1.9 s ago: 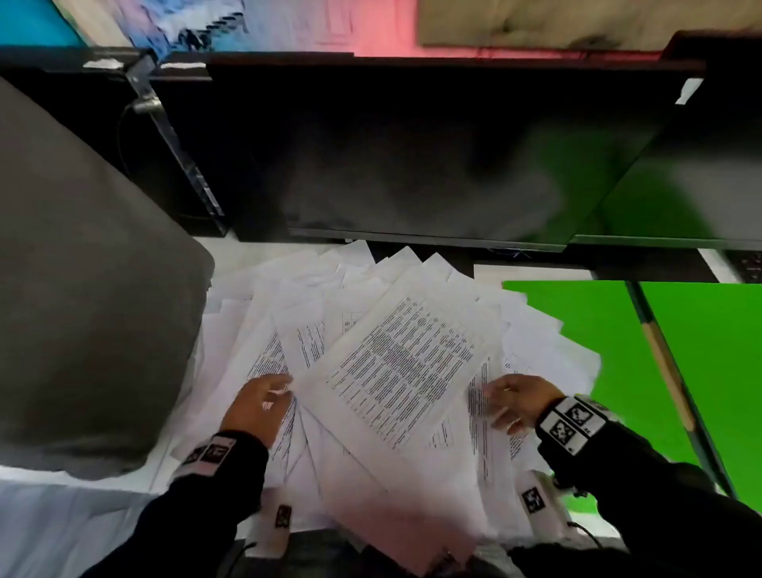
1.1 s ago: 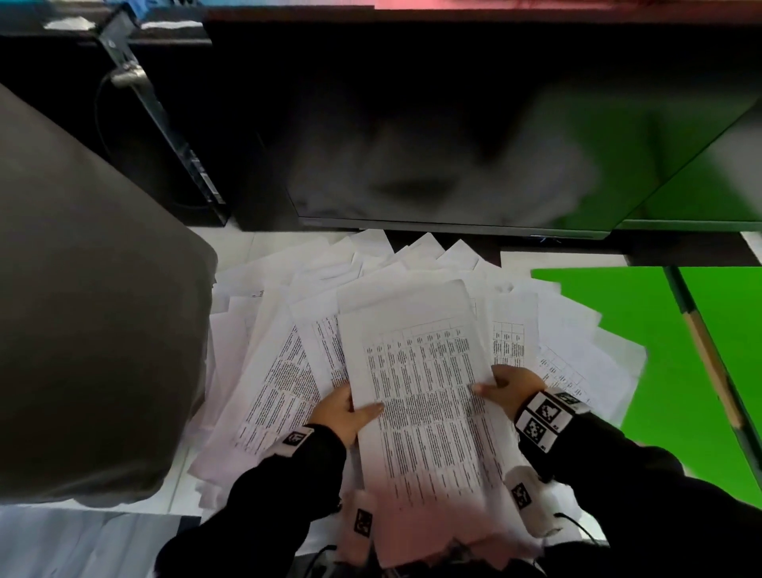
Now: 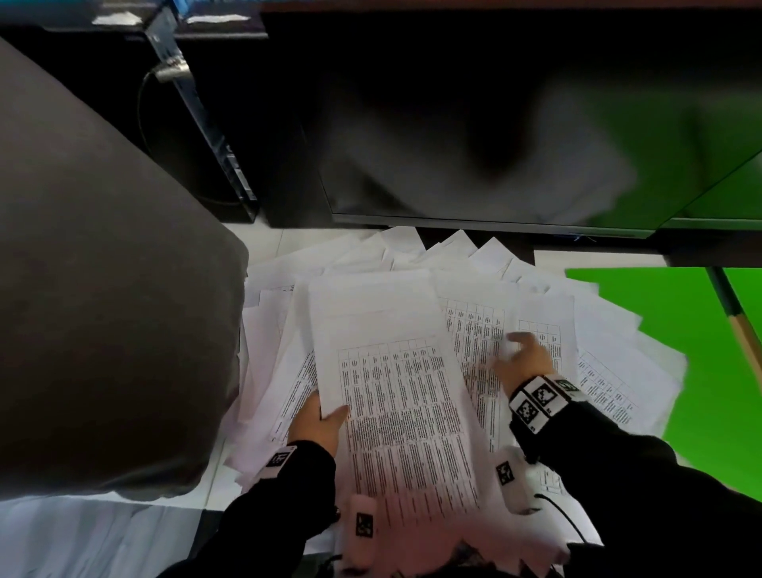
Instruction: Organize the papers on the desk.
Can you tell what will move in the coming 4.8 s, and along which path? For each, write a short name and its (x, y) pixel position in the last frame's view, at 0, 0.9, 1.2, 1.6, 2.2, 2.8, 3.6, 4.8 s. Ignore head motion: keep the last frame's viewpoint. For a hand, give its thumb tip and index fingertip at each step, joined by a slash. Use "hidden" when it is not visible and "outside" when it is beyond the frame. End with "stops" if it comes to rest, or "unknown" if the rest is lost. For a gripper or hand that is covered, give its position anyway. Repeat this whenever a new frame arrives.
stack of printed papers: (393, 411) (454, 404) (482, 366) (536, 271) (527, 352) (546, 415) (527, 411) (483, 396)
left hand: (345, 406)/(337, 391) (383, 371)/(377, 364) (411, 347)/(406, 332) (447, 320)/(434, 299) (446, 342)/(447, 344) (447, 404)/(433, 386) (406, 397)/(384, 390) (396, 398)/(401, 382)
right hand: (489, 357)/(502, 340) (526, 384)/(515, 370) (558, 344)/(553, 339) (595, 322)/(614, 291) (583, 366)/(581, 347) (608, 413)/(610, 409) (588, 412)/(589, 405) (543, 380)/(543, 368)

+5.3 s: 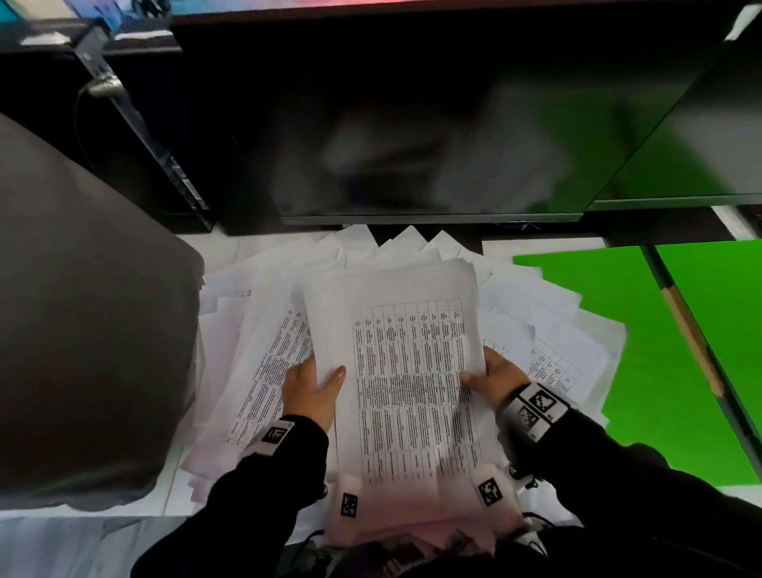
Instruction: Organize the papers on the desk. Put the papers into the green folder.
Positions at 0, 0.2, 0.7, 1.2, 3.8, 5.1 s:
stack of printed papers: (405, 391) (397, 356) (424, 254) (430, 274) (623, 311) (623, 311)
stack of printed papers: hidden hidden hidden hidden (432, 399) (329, 415)
left hand: (346, 363)/(332, 358) (329, 340)/(295, 326) (336, 294)/(332, 272) (347, 301)/(339, 290) unknown
right hand: (457, 376)/(455, 356) (457, 352)/(452, 333) (473, 300)/(492, 261) (481, 312)/(490, 294) unknown

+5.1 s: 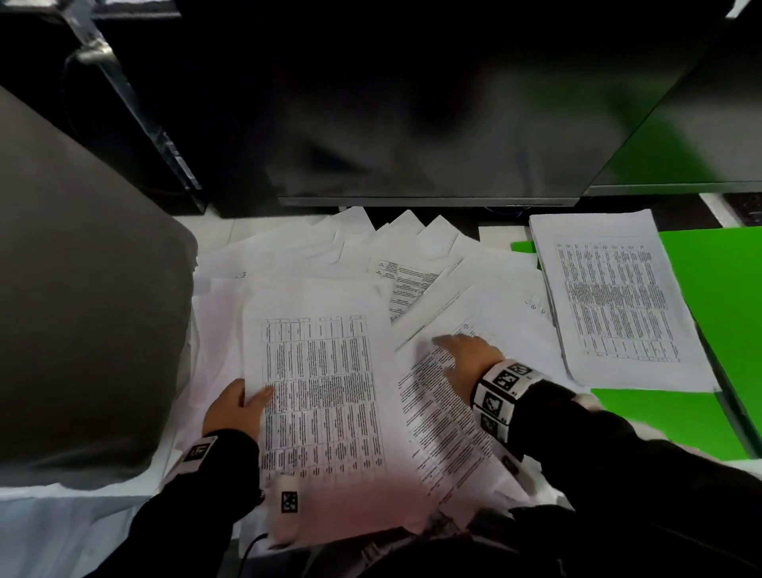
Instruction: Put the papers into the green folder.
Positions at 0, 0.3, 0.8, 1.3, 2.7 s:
stack of printed papers: (324, 399) (307, 408) (283, 402) (266, 389) (378, 309)
left hand: (271, 383)/(254, 402) (250, 396)/(248, 396) (226, 387)/(220, 396) (195, 382)/(191, 375) (300, 306)/(296, 295)
right hand: (452, 366)/(431, 332) (424, 390)/(404, 339) (413, 341)/(382, 312) (419, 319)/(418, 317) (431, 306)/(432, 287)

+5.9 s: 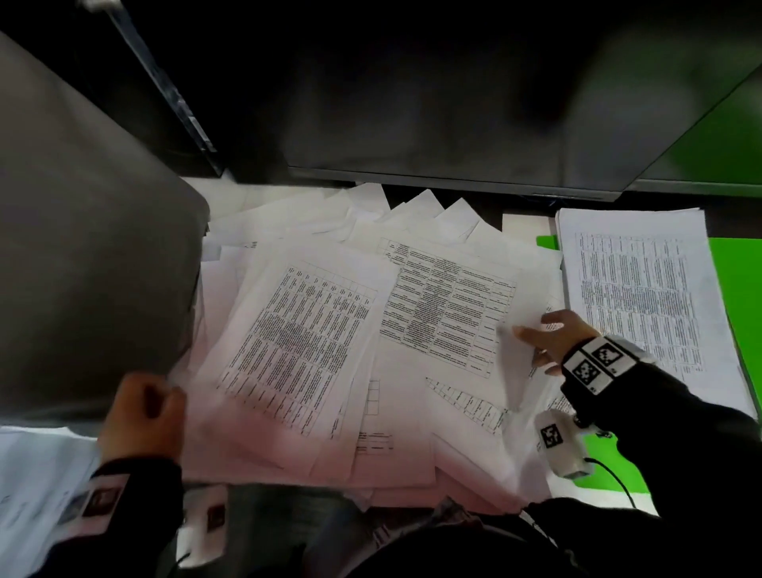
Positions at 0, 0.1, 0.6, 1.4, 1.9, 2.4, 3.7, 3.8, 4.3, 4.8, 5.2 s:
stack of printed papers: hidden (454, 315) (463, 315) (501, 323) (390, 350) (383, 365) (457, 349) stops
bunch of printed sheets: (298, 355) (298, 355) (310, 352) (283, 313) (324, 291) (329, 301) hidden hidden hidden hidden hidden
few printed sheets: hidden hidden hidden hidden hidden hidden (344, 300) (341, 312) (347, 326) (295, 351) (304, 353)

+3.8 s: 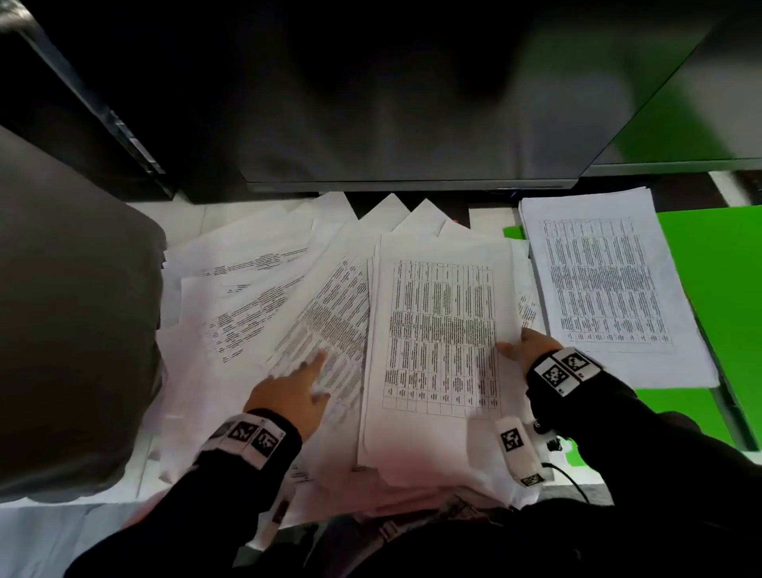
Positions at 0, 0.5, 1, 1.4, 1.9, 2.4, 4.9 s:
stack of printed papers: (441, 348) (441, 348) (442, 350) (442, 349) (445, 343) (406, 305) hidden
few printed sheets: (321, 328) (330, 340) (278, 374) (288, 374) (257, 271) hidden hidden
left hand: (325, 381)/(321, 342) (310, 333)/(287, 326) (251, 322)/(243, 299) (264, 327)/(249, 320) (174, 248)/(161, 264) (324, 298)/(310, 292) unknown
right hand: (495, 345)/(506, 343) (494, 346)/(503, 346) (495, 346)/(502, 346) (497, 347)/(503, 342) (502, 344)/(510, 338) (475, 306)/(471, 293) unknown

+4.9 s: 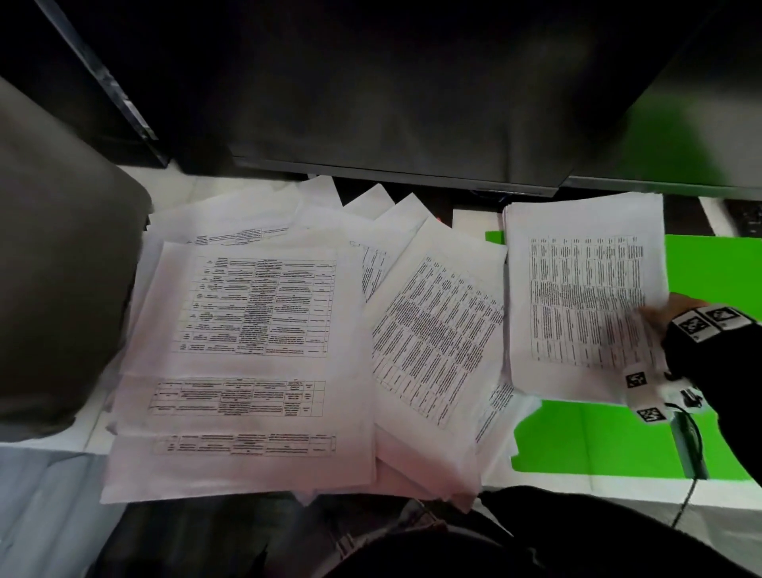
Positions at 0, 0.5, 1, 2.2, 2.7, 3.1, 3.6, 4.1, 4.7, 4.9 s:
stack of printed papers: (250, 334) (250, 334) (250, 334) (286, 326) (308, 336) (308, 341) (278, 368) (288, 387) (344, 317) (369, 328)
printed sheets with tables: (438, 340) (438, 340) (438, 340) (425, 341) (438, 339) (444, 325) (427, 333) (436, 320) hidden hidden

